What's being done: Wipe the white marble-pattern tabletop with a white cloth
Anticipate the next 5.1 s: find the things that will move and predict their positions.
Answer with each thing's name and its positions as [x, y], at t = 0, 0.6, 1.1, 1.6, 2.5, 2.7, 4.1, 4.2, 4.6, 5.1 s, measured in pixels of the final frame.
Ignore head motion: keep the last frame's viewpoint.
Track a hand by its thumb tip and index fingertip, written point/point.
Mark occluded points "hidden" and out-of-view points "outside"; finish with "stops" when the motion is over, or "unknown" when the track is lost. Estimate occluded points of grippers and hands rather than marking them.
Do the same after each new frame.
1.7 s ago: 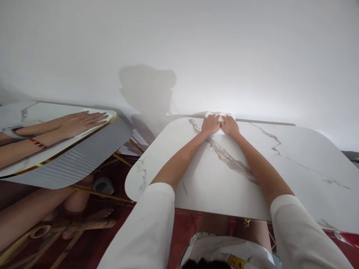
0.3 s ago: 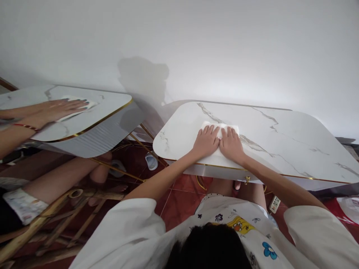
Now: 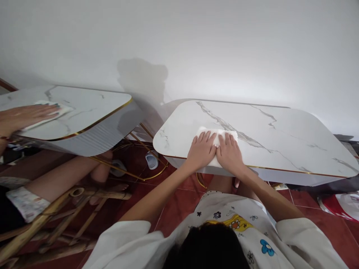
white folded cloth: [217, 146] [224, 142] [227, 118] [226, 108] [235, 107] [234, 111] [230, 146] [230, 146] [237, 147] [237, 119]
left hand: [213, 145]/[215, 134] [223, 142]/[223, 131] [225, 117]/[226, 111] [225, 106]/[226, 101] [233, 107]/[234, 102] [233, 109]/[234, 105] [228, 146]/[227, 135] [228, 146]/[227, 135] [235, 146]/[235, 135] [236, 117]/[236, 112]
right hand: [218, 146]/[220, 135] [227, 143]/[226, 133] [229, 117]/[228, 113] [228, 106]/[227, 103] [237, 107]/[236, 103] [237, 110]/[236, 105] [232, 147]/[233, 136] [232, 147]/[233, 137] [239, 146]/[238, 136] [240, 118]/[238, 113]

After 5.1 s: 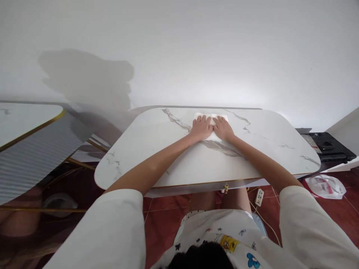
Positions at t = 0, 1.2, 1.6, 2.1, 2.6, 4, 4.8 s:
white folded cloth: [212, 126] [216, 110] [218, 118] [220, 134] [221, 160] [226, 121] [224, 112]
left hand: [210, 125]/[211, 119] [217, 111]/[217, 107] [218, 118]/[218, 113] [219, 136]/[218, 127] [221, 163]/[218, 150] [226, 119]/[223, 115] [227, 111]/[225, 108]
right hand: [215, 125]/[213, 119] [220, 110]/[218, 106] [221, 117]/[220, 112] [222, 135]/[221, 127] [227, 163]/[223, 149] [229, 119]/[226, 114] [229, 111]/[226, 107]

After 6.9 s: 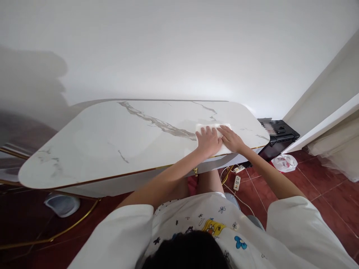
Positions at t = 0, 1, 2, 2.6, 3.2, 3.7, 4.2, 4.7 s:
white folded cloth: [217, 138] [200, 108] [209, 106] [214, 119] [219, 133] [224, 139] [227, 130] [217, 114]
left hand: [219, 137]/[214, 129] [204, 107]/[202, 105] [211, 105]/[208, 102] [216, 117]/[213, 113] [222, 133]/[218, 123] [228, 140]/[221, 130] [231, 130]/[225, 123] [219, 113]/[216, 110]
right hand: [221, 136]/[217, 128] [207, 107]/[203, 103] [214, 106]/[210, 101] [217, 117]/[214, 112] [222, 130]/[218, 123] [228, 136]/[221, 129] [231, 128]/[225, 122] [222, 113]/[216, 108]

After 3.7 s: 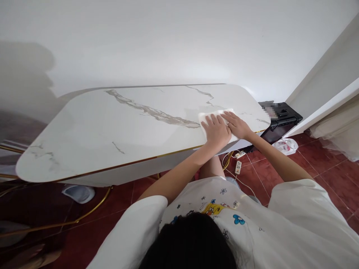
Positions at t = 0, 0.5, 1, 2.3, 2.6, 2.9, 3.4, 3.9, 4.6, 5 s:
white folded cloth: [222, 126] [225, 116] [214, 98] [212, 90] [215, 92] [221, 99] [227, 110] [232, 122] [242, 121] [232, 107]
left hand: [226, 126]/[219, 115] [229, 115]/[223, 108] [216, 97]/[212, 94] [216, 87]/[213, 86] [219, 91]/[216, 89] [225, 97]/[221, 94] [231, 108]/[225, 102] [237, 120]/[229, 111] [248, 118]/[239, 110] unknown
right hand: [226, 122]/[219, 115] [230, 113]/[223, 107] [219, 97]/[213, 92] [218, 88]/[214, 84] [222, 92]/[217, 87] [227, 97]/[222, 92] [231, 107]/[226, 102] [237, 118]/[230, 111] [247, 116]/[240, 111] [238, 104]/[231, 99]

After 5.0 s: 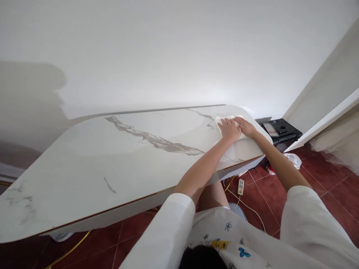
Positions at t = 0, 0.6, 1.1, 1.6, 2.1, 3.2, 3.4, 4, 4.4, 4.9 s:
white folded cloth: [232, 127] [218, 112] [216, 111] [222, 110] [226, 118] [239, 140] [241, 143] [247, 137] [236, 124] [227, 114]
right hand: [238, 124]/[231, 119] [224, 110]/[219, 106] [223, 108]/[218, 105] [228, 108]/[223, 104] [232, 117]/[227, 112] [244, 136]/[237, 130] [246, 138]/[239, 132] [252, 132]/[244, 127] [242, 121]/[236, 117] [234, 113]/[228, 108]

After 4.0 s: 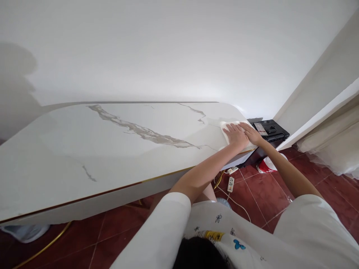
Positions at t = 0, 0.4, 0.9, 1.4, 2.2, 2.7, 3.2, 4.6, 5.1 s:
white folded cloth: [238, 134] [228, 122] [220, 112] [214, 108] [223, 108] [232, 118] [238, 129] [139, 165] [16, 191]
left hand: [244, 133]/[236, 125] [233, 120]/[228, 115] [224, 110]/[220, 106] [219, 106]/[215, 102] [227, 106]/[223, 103] [237, 116]/[232, 111] [245, 128]/[238, 121] [132, 169]/[138, 152] outside/[22, 170]
right hand: [243, 130]/[236, 126] [234, 119]/[229, 115] [226, 111]/[222, 106] [221, 107]/[216, 102] [229, 107]/[225, 104] [238, 115]/[234, 112] [245, 127]/[239, 122] [142, 164]/[141, 148] [12, 189]/[28, 163]

